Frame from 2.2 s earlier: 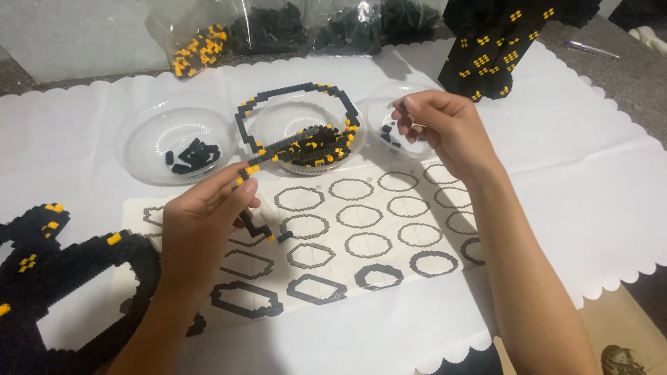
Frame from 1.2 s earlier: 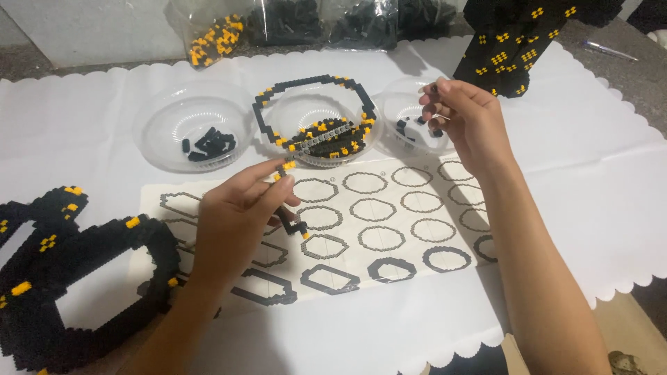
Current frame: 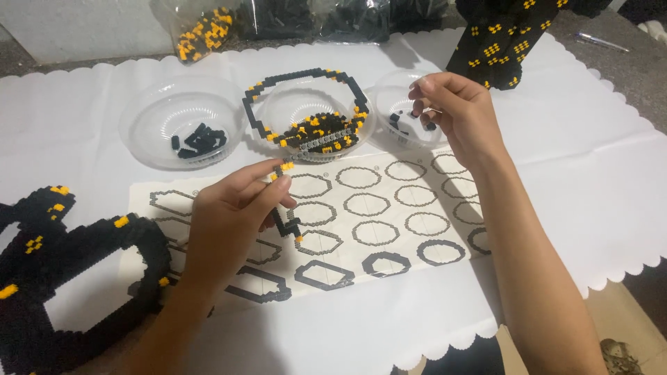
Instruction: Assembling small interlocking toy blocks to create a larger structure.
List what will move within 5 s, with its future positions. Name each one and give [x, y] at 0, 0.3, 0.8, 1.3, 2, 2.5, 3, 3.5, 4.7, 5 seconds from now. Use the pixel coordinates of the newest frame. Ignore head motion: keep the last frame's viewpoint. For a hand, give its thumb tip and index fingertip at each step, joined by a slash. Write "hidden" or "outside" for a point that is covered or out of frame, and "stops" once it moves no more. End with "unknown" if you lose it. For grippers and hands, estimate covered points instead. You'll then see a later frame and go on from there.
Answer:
black and yellow angled block strip: [288, 167] [288, 166] [274, 153] [248, 126] [263, 114] [273, 113] [283, 114] [285, 114] [292, 110] [298, 120]
tiny black block: [416, 86] [413, 85] [401, 99] [329, 158] [359, 129] [347, 143] [337, 150] [316, 177] [308, 195] [305, 197]
left hand: [284, 182]/[285, 161] [284, 181]/[286, 163] [270, 168]/[275, 148] [280, 185]/[247, 126] [277, 180]/[240, 121] [287, 186]/[274, 140] [292, 192]/[290, 163] stops
right hand: [421, 82]/[419, 93] [420, 88]/[411, 87] [408, 103]/[400, 95] [339, 165]/[327, 157] [367, 133]/[360, 132] [356, 145]/[350, 147] [348, 157]/[343, 149] [324, 182]/[315, 175] [316, 206]/[309, 174] [315, 208]/[307, 172]

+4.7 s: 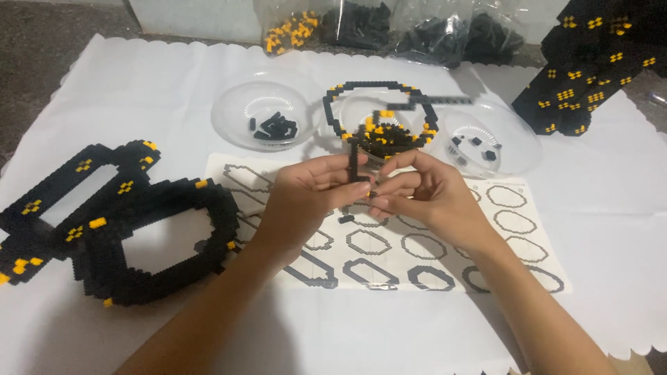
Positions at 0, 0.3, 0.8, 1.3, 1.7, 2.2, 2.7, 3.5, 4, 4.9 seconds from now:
black and yellow angled block strip: [384, 115] [386, 125] [388, 125] [390, 122] [389, 123] [391, 124] stops

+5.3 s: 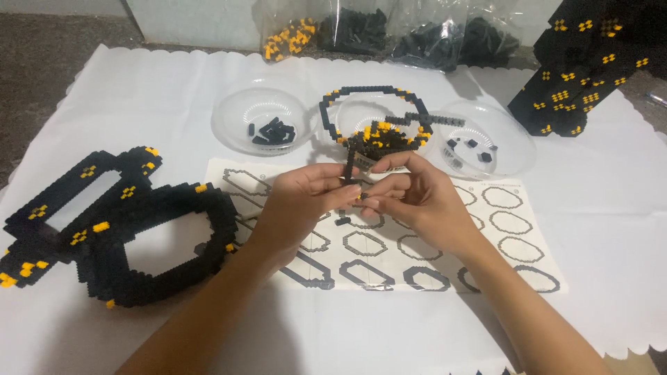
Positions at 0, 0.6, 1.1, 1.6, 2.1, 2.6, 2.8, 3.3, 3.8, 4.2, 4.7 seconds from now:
black and yellow angled block strip: [382, 126] [386, 127] [385, 132] [378, 140] [366, 225] [367, 230] [366, 229] [371, 227] [372, 229] [376, 229] [376, 212]
small white toy hammer: hidden hidden hidden hidden [319, 188] [361, 208] [361, 224] [365, 225] [374, 229] [372, 225] [356, 210]
left hand: [357, 190]/[358, 177] [356, 191]/[352, 177] [358, 190]/[356, 177] [336, 189]/[342, 174] [326, 198]/[323, 178] [347, 209]/[349, 212] [354, 219]/[350, 229] [357, 226]/[352, 230] [365, 231]/[363, 229] [358, 226]/[360, 225] [351, 205]/[349, 203]
right hand: [372, 209]/[370, 175] [371, 207]/[370, 173] [371, 207]/[369, 170] [380, 235]/[362, 195] [374, 223]/[362, 212] [372, 234]/[363, 223] [372, 230]/[363, 220] [373, 226]/[363, 220] [374, 227]/[361, 220] [377, 227]/[359, 213] [387, 217]/[383, 202]

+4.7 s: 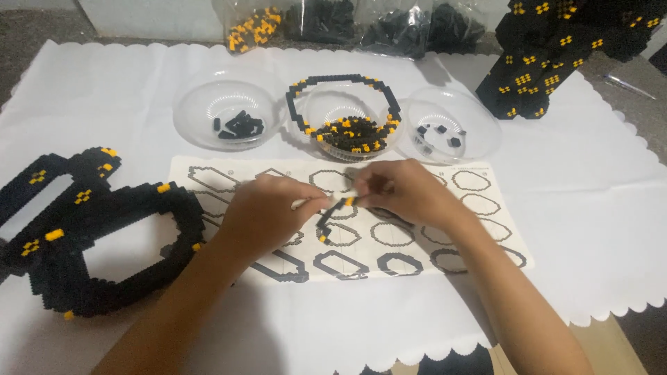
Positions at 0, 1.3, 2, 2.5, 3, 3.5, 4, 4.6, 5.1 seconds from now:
black and yellow angled block strip: [348, 201] [336, 199] [336, 198] [337, 212] [331, 211] [319, 141] [239, 86] [254, 93] [261, 96]
small white toy hammer: [326, 200] [329, 234] [323, 221] [295, 183] stops
left hand: [321, 195]/[319, 193] [317, 234]/[320, 231] [313, 219]/[312, 225] [287, 183]/[283, 174] [326, 232]/[325, 192] [315, 173]/[316, 183] [238, 111]/[261, 121] [250, 118]/[271, 125] [256, 122]/[274, 124]
right hand: [359, 205]/[354, 191] [365, 194]/[350, 187] [365, 195]/[351, 184] [371, 203]/[360, 195] [373, 193]/[364, 180] [408, 119]/[410, 104] [471, 89]/[466, 93] [439, 157]/[443, 127] [446, 155]/[443, 136]

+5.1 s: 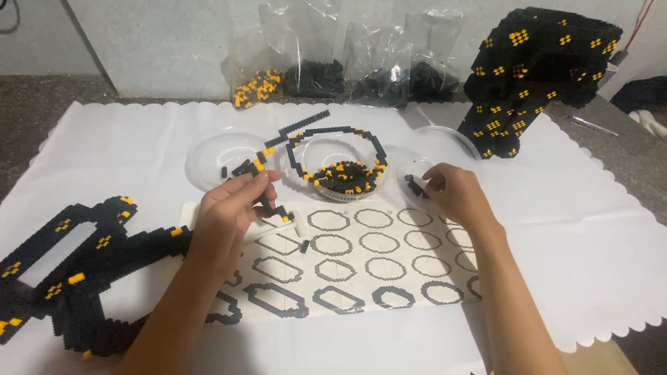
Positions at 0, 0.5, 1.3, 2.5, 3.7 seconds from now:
black and yellow angled block strip: [267, 152] [314, 188] [326, 241] stops
small black block: [426, 189] [434, 183] [344, 217] [306, 210] hidden
left hand: [263, 174]/[277, 174] [303, 210]/[305, 220] [333, 237]/[328, 210] [308, 214]/[309, 204] [312, 262]/[300, 235]
right hand: [430, 195]/[426, 178] [436, 192]/[433, 170] [356, 223]/[350, 194] [424, 157]/[427, 150] [431, 158]/[433, 154]

